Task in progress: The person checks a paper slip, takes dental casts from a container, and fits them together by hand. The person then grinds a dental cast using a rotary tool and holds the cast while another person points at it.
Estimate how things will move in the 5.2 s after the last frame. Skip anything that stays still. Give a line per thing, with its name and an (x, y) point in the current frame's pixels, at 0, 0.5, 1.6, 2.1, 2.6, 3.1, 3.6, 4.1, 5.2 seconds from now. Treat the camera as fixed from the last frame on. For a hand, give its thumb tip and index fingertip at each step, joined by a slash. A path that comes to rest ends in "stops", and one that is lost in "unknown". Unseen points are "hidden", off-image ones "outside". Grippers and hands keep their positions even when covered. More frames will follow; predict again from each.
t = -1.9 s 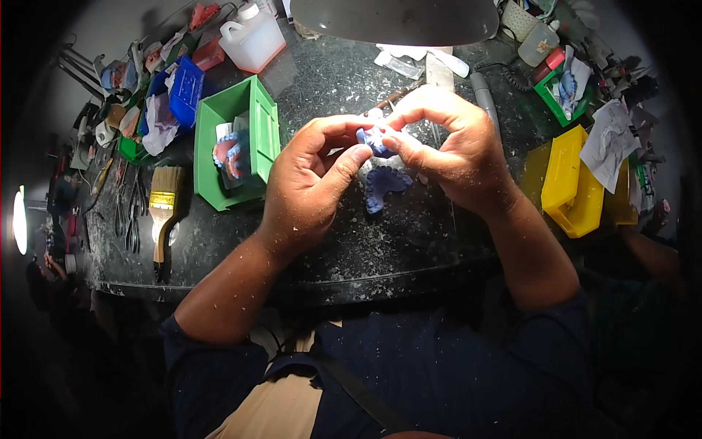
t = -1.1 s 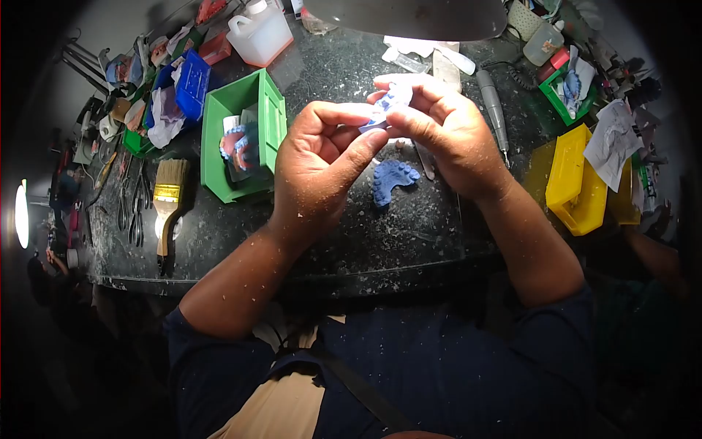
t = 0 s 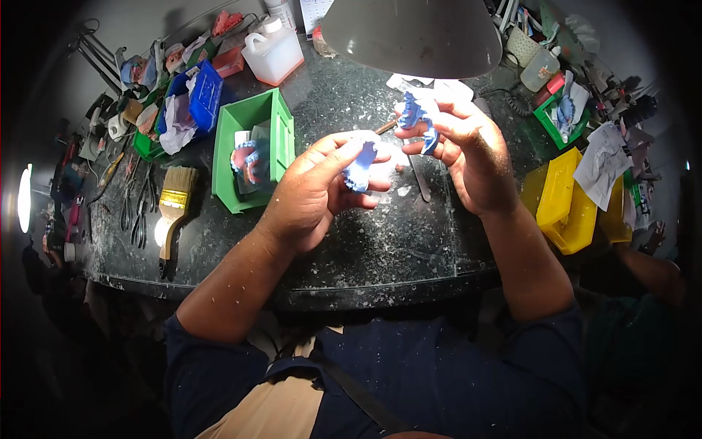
blue dental cast: (418, 119) (397, 142) (391, 145) (388, 140) (395, 131) (398, 129) (397, 129) (390, 159) (397, 163)
blue dental cast: (360, 162) (373, 143) (370, 146) (368, 140) (373, 134) (376, 132) (376, 132) (374, 145) (392, 143)
left hand: (356, 148)/(370, 138) (374, 169)/(365, 117) (367, 155)/(365, 125) (361, 151)/(363, 114) (373, 174)/(360, 116) (369, 172)/(358, 120) (368, 165)/(364, 116) (373, 186)/(367, 120) (375, 185)/(368, 132)
right hand: (449, 117)/(421, 99) (399, 173)/(399, 113) (397, 177)/(396, 117) (391, 181)/(394, 112) (406, 162)/(412, 121) (409, 160)/(412, 113) (405, 154)/(408, 110) (388, 175)/(395, 123) (395, 189)/(401, 132)

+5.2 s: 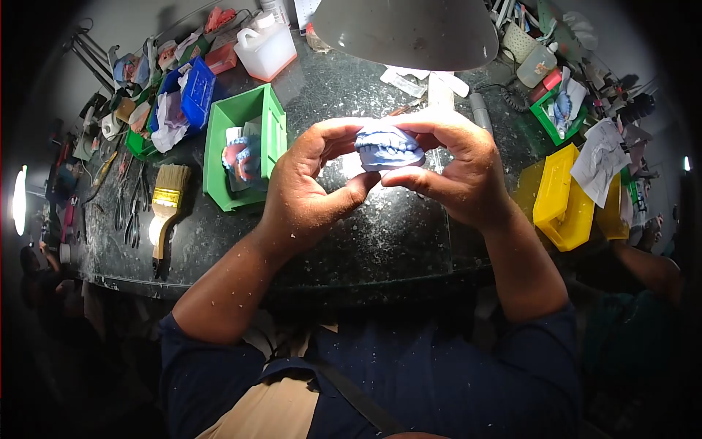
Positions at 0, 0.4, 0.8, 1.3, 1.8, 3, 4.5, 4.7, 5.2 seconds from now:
blue dental cast: (391, 158) (390, 164) (372, 140) (388, 133) (386, 133) (386, 148) (388, 169) (385, 168) (367, 168)
blue dental cast: (385, 137) (386, 143) (350, 141) (364, 134) (363, 134) (370, 130) (382, 149) (377, 147) (366, 148)
left hand: (368, 181)/(361, 126) (374, 186)/(366, 126) (368, 165)/(349, 132) (361, 159)/(349, 113) (363, 159)/(352, 112) (371, 175)/(361, 121) (371, 187)/(359, 135) (369, 187)/(358, 135) (373, 190)/(367, 133)
right hand: (389, 185)/(395, 126) (388, 189)/(393, 131) (377, 190)/(378, 120) (385, 188)/(393, 103) (390, 178)/(394, 105) (385, 186)/(401, 119) (383, 190)/(393, 137) (384, 184)/(387, 128) (397, 182)/(391, 128)

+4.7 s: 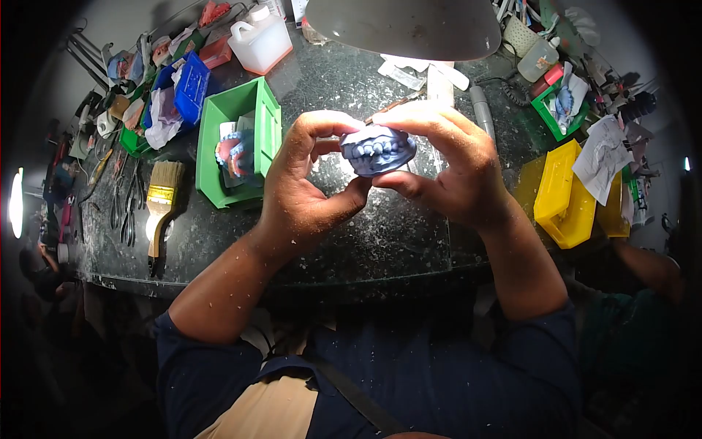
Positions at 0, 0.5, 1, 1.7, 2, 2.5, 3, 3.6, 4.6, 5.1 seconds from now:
blue dental cast: (382, 162) (363, 163) (364, 171) (388, 132) (381, 125) stops
blue dental cast: (374, 140) (362, 142) (364, 147) (367, 122) (358, 123) stops
left hand: (365, 183)/(353, 128) (369, 186)/(363, 126) (383, 198)/(368, 128) (348, 145)/(357, 110) (356, 147)/(348, 101) (358, 148)/(350, 102) (359, 151)/(349, 104) (363, 153)/(350, 105) stops
right hand: (381, 180)/(384, 122) (395, 177)/(388, 121) (393, 183)/(385, 127) (410, 124)/(409, 102) (387, 155)/(390, 104) (387, 162)/(388, 105) (389, 160)/(389, 104) (387, 164)/(388, 108) stops

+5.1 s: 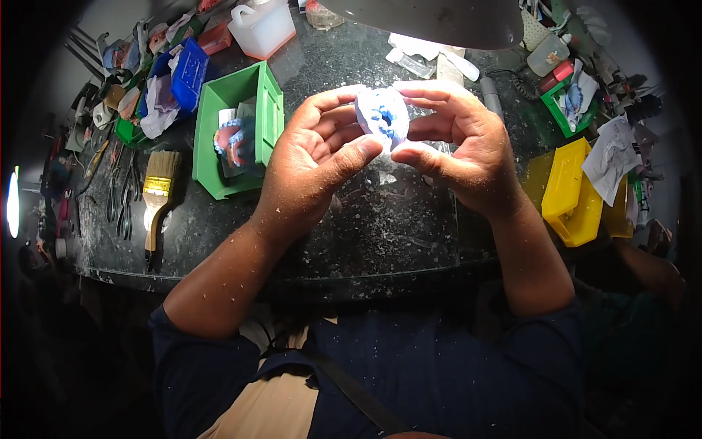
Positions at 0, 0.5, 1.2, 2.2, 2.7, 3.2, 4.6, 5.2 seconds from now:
blue dental cast: (396, 116) (396, 119) (413, 94) (421, 121) (419, 126) (419, 126) (426, 121) (400, 118)
blue dental cast: (370, 114) (367, 117) (343, 98) (342, 110) (336, 125) (332, 116) (328, 143) (332, 142)
left hand: (376, 146)/(359, 92) (376, 152)/(354, 87) (331, 116)/(328, 80) (293, 115)/(344, 87) (276, 115)/(350, 100) (273, 113)/(349, 96) (360, 134)/(368, 127) (364, 133)/(375, 134)
right hand: (400, 159)/(403, 96) (397, 166)/(401, 94) (413, 133)/(425, 75) (429, 142)/(423, 98) (410, 152)/(403, 129) (410, 143)/(408, 130) (428, 131)/(436, 97) (402, 153)/(398, 95)

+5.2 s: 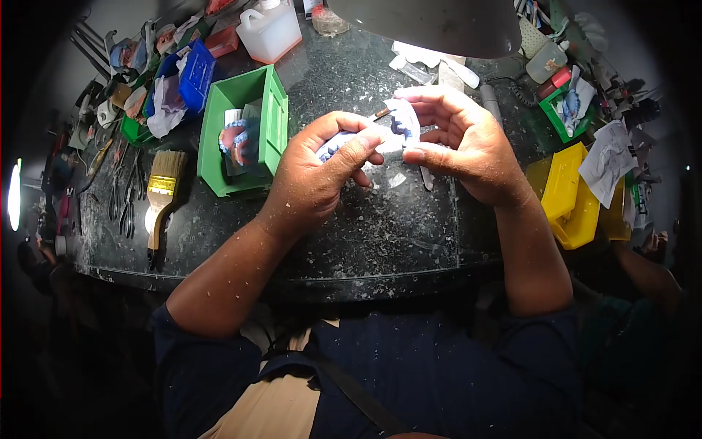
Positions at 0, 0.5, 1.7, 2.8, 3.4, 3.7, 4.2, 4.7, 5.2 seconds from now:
blue dental cast: (404, 123) (398, 123) (393, 129) (439, 106) (402, 112) (406, 111) (405, 101) (403, 97) (394, 121)
blue dental cast: (339, 145) (345, 147) (341, 147) (350, 163) (349, 168) (352, 170) (328, 163) (322, 134) (360, 114)
left hand: (369, 136)/(379, 137) (376, 147)/(381, 131) (378, 147)/(371, 123) (379, 156)/(378, 120) (382, 171)/(391, 125) (385, 171)/(395, 120) (361, 152)/(366, 118) (286, 127)/(339, 96) (369, 141)/(339, 79)
right hand: (405, 156)/(401, 101) (399, 162)/(400, 101) (387, 166)/(399, 106) (417, 150)/(441, 94) (406, 143)/(407, 91) (407, 139)/(411, 93) (448, 122)/(404, 90) (450, 112)/(411, 92) (396, 161)/(399, 93)

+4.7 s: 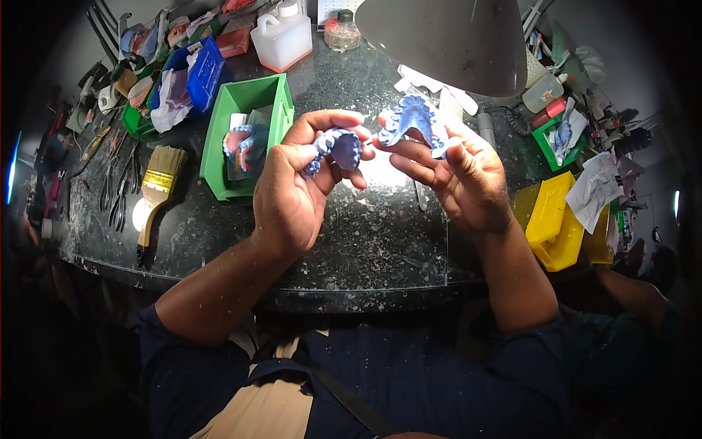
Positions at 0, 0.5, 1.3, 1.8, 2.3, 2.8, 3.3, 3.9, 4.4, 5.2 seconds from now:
blue dental cast: (412, 123) (402, 145) (409, 143) (410, 144) (410, 147) (406, 150) (412, 146) (414, 167) (414, 173) (418, 179)
blue dental cast: (335, 150) (372, 135) (386, 137) (387, 138) (388, 141) (384, 143) (390, 141) (403, 149) (412, 153) (415, 159)
left hand: (302, 140)/(353, 115) (380, 162)/(355, 98) (385, 168)/(375, 108) (387, 169)/(375, 109) (391, 172)/(378, 113) (392, 173)/(375, 125) (390, 171)/(379, 116) (378, 197)/(395, 135) (383, 197)/(405, 136) (388, 202)/(410, 140)
right hand: (455, 141)/(419, 118) (402, 183)/(409, 118) (409, 173)/(412, 122) (410, 172)/(413, 123) (409, 174)/(412, 125) (409, 170)/(403, 131) (409, 174)/(413, 126) (395, 200)/(420, 133) (404, 208)/(427, 132) (403, 201)/(425, 138)

